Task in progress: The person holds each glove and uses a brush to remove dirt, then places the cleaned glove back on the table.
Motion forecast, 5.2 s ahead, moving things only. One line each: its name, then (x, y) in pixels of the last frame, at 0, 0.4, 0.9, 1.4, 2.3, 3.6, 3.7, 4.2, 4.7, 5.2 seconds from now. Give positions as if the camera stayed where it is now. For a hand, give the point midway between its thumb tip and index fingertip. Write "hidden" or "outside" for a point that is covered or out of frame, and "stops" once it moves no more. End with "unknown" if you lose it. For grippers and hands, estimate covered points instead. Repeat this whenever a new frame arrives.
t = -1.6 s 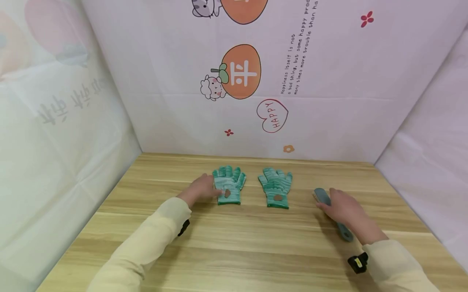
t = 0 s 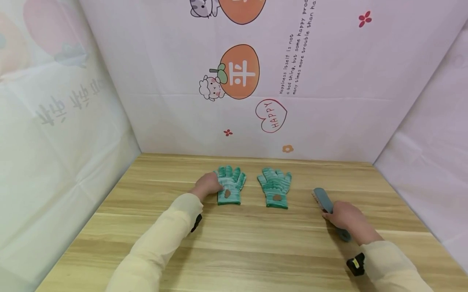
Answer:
green knit glove with brown stain: (230, 185) (228, 185) (225, 186) (222, 184) (221, 185) (238, 193) (239, 194) (242, 197) (241, 200) (239, 201)
gray-blue scrub brush: (332, 213) (331, 213) (332, 212) (333, 210) (322, 199) (280, 200) (277, 201) (265, 209) (263, 211) (267, 212)
left hand: (225, 184) (223, 182) (220, 183) (215, 183) (219, 184) (242, 190) (243, 191) (244, 190) (242, 193) (239, 193)
right hand: (334, 216) (334, 215) (336, 212) (339, 209) (325, 203) (282, 203) (279, 205) (267, 211) (266, 215) (270, 216)

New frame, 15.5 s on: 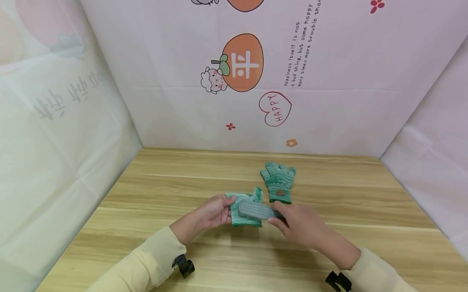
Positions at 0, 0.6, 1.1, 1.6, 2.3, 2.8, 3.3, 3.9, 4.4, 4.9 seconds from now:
gray-blue scrub brush: (273, 214) (279, 210) (276, 211) (272, 209) (274, 208) (271, 212) (277, 210) (277, 211) (270, 214) (277, 203)
right hand: (275, 219) (282, 215) (278, 215) (275, 216) (277, 214) (273, 216) (281, 217) (281, 217) (272, 217) (279, 209)

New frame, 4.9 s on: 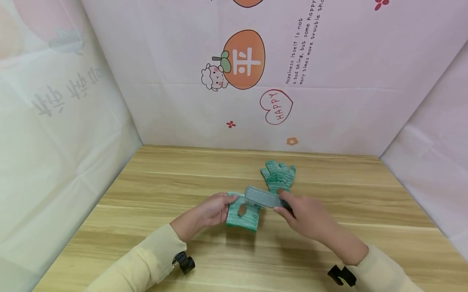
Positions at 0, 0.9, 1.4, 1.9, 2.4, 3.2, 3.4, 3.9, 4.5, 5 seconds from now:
gray-blue scrub brush: (279, 202) (272, 211) (271, 206) (273, 206) (273, 207) (277, 197) (274, 204) (269, 213) (275, 203) (273, 205)
right hand: (281, 208) (274, 214) (277, 214) (276, 212) (279, 214) (282, 206) (279, 212) (271, 216) (277, 210) (278, 214)

